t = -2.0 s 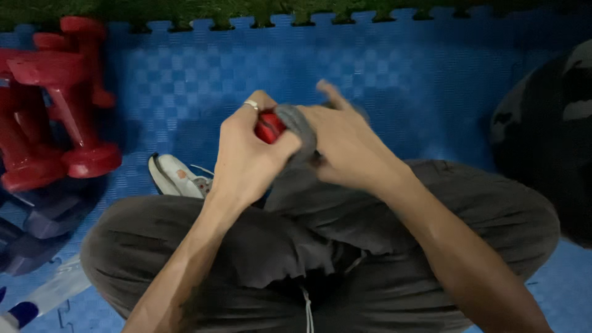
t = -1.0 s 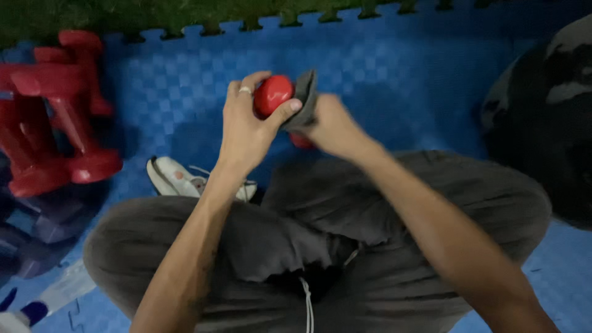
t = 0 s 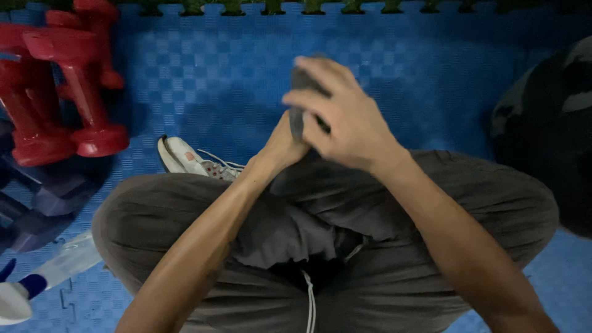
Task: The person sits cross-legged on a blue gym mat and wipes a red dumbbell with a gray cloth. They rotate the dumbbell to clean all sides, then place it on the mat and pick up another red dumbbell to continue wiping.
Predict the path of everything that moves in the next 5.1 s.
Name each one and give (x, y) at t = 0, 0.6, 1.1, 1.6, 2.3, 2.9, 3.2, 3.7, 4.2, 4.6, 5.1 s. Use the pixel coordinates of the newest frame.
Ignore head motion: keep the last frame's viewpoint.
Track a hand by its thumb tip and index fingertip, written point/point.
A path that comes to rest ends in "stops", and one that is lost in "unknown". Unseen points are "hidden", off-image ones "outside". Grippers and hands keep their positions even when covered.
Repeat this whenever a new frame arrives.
small red dumbbell: (299, 115) (288, 111) (308, 111) (308, 106) (300, 97) (252, 88) (272, 84) (269, 76) (274, 78) (269, 79) (295, 98)
gray cloth: (307, 94) (301, 90) (329, 72) (318, 80) (345, 56) (271, 89) (288, 85) (287, 73) (285, 93) (288, 84) (306, 65)
left hand: (320, 125)/(311, 102) (305, 116)/(306, 128) (322, 120)/(326, 112) (308, 121)/(315, 113) (301, 126)/(294, 80) (256, 109)/(252, 74) (293, 95)/(261, 57) (289, 78)/(254, 53) (271, 87)/(268, 57) (279, 76)/(261, 71) (310, 104)/(279, 47)
right hand: (308, 120)/(288, 103) (298, 110)/(285, 92) (343, 75)/(318, 76) (334, 62)/(338, 99) (389, 60)/(379, 67) (262, 109)/(260, 96) (269, 106)/(269, 72) (286, 96)/(279, 65) (279, 119)/(280, 98) (280, 112)/(284, 101) (314, 91)/(306, 89)

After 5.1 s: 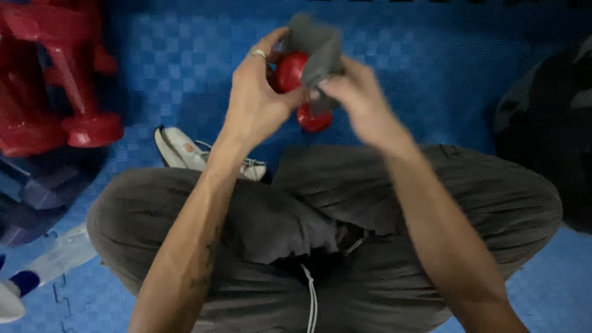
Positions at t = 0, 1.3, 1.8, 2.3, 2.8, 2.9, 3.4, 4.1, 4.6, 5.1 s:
small red dumbbell: (302, 91) (291, 104) (327, 84) (311, 85) (317, 104) (330, 120) (294, 96) (308, 89) (312, 84) (308, 78)
gray cloth: (316, 56) (318, 116) (378, 56) (356, 81) (341, 91) (349, 101) (337, 90) (344, 78) (369, 60) (362, 58)
left hand: (317, 98)/(286, 36) (302, 105)/(285, 85) (306, 90)/(291, 82) (299, 78)/(288, 73) (318, 91)/(304, 93) (340, 118)/(328, 110) (283, 82)/(271, 82) (302, 75)/(287, 65) (291, 85)/(281, 88) (294, 86)/(269, 76)
right hand: (324, 83)/(315, 81) (314, 121)/(309, 92) (366, 67)/(374, 49) (403, 59)/(346, 54) (341, 75)/(328, 63) (336, 85)/(322, 79) (340, 92)/(339, 69) (344, 81)/(341, 64) (367, 90)/(386, 46) (355, 78)/(358, 47)

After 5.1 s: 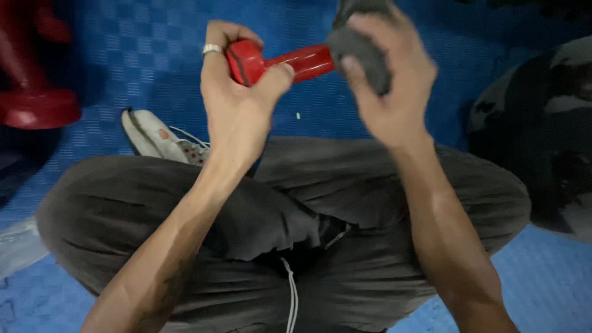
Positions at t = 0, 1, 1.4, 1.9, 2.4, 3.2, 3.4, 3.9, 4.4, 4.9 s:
small red dumbbell: (301, 64) (297, 103) (292, 116) (282, 63) (325, 110) (301, 73) (304, 81) (309, 87) (288, 77) (282, 74)
gray cloth: (359, 46) (317, 111) (302, 130) (446, 38) (324, 58) (346, 37) (362, 43) (342, 48) (314, 61) (339, 53)
left hand: (285, 72)/(257, 59) (306, 119)/(306, 84) (290, 115)/(304, 87) (255, 78)/(234, 42) (304, 133)/(312, 105) (315, 99)/(315, 65) (316, 101)/(320, 81) (297, 108)/(310, 99) (299, 91)/(289, 42) (299, 103)/(293, 48)
right hand: (349, 68)/(356, 33) (309, 138)/(281, 98) (288, 150)/(285, 128) (458, 75)/(455, 65) (362, 54)/(345, 65) (374, 41)/(385, 11) (379, 83)/(360, 47) (374, 46)/(358, 61) (344, 51)/(329, 43) (365, 45)/(355, 60)

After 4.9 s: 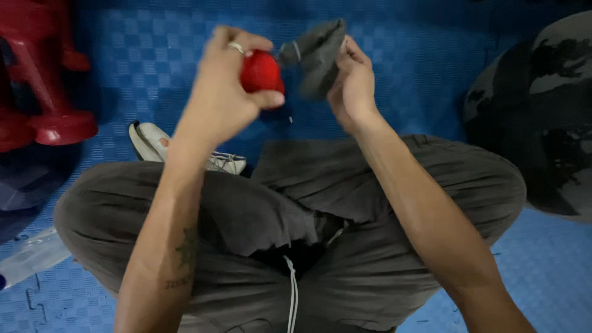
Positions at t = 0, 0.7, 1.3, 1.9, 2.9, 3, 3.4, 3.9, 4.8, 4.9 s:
small red dumbbell: (264, 78) (258, 63) (249, 50) (231, 82) (240, 72) (241, 70) (276, 92) (272, 98) (271, 95) (284, 95)
gray cloth: (316, 56) (284, 60) (270, 80) (276, 56) (276, 52) (277, 48) (323, 23) (289, 72) (353, 48) (369, 39)
left hand: (281, 103)/(270, 54) (276, 83)/(257, 29) (265, 47)/(230, 16) (211, 91)/(225, 44) (221, 47)/(203, 47) (220, 45)/(208, 54) (276, 97)/(266, 76) (278, 103)/(280, 85) (277, 102)/(272, 93) (297, 110)/(284, 105)
right hand: (340, 46)/(332, 61) (260, 90)/(273, 61) (269, 94)/(262, 56) (276, 79)/(278, 62) (277, 70)/(279, 64) (279, 68)/(281, 63) (347, 14)/(362, 1) (296, 88)/(297, 59) (392, 17)/(383, 3) (416, 16)/outside

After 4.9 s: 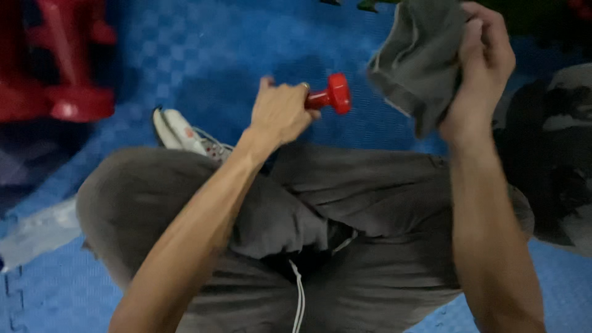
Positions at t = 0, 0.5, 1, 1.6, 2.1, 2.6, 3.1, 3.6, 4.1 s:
small red dumbbell: (310, 99) (321, 102) (334, 105) (337, 103) (329, 97) (296, 95) (312, 81) (298, 59) (303, 72)
gray cloth: (418, 60) (331, 75) (379, 58) (357, 72) (355, 70) (320, 76) (341, 68) (306, 70) (318, 72)
left hand: (320, 116)/(307, 108) (328, 107)/(327, 96) (328, 122)/(331, 120) (336, 125)/(338, 117) (331, 122)/(327, 114) (291, 131)/(291, 82) (291, 101)/(327, 47) (292, 76)/(312, 24) (312, 65)/(302, 24)
right hand: (472, 47)/(454, 25) (345, 82)/(336, 62) (417, 52)/(393, 56) (367, 54)/(353, 73) (375, 51)/(363, 74) (336, 71)/(316, 70) (378, 65)/(352, 56) (287, 92)/(302, 46) (317, 93)/(315, 83)

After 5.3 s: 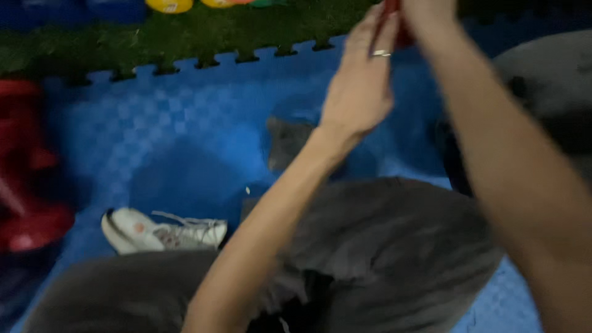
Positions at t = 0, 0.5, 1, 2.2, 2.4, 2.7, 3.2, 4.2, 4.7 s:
gray cloth: (296, 145) (296, 145) (296, 145) (89, 160) (168, 133) (251, 121) (224, 169) (190, 239) (250, 133)
large red dumbbell: (13, 190) (13, 190) (13, 190) (9, 183) (20, 188) (26, 182) (215, 171) (207, 204) (201, 228)
left hand: (377, 83)/(392, 19) (381, 47)/outside (323, 58)/outside (52, 160)/(23, 161) (77, 175)/(53, 171) (120, 147)/(80, 150) (252, 151)/(248, 130) (199, 174)/(205, 159) (250, 198)/(226, 149)

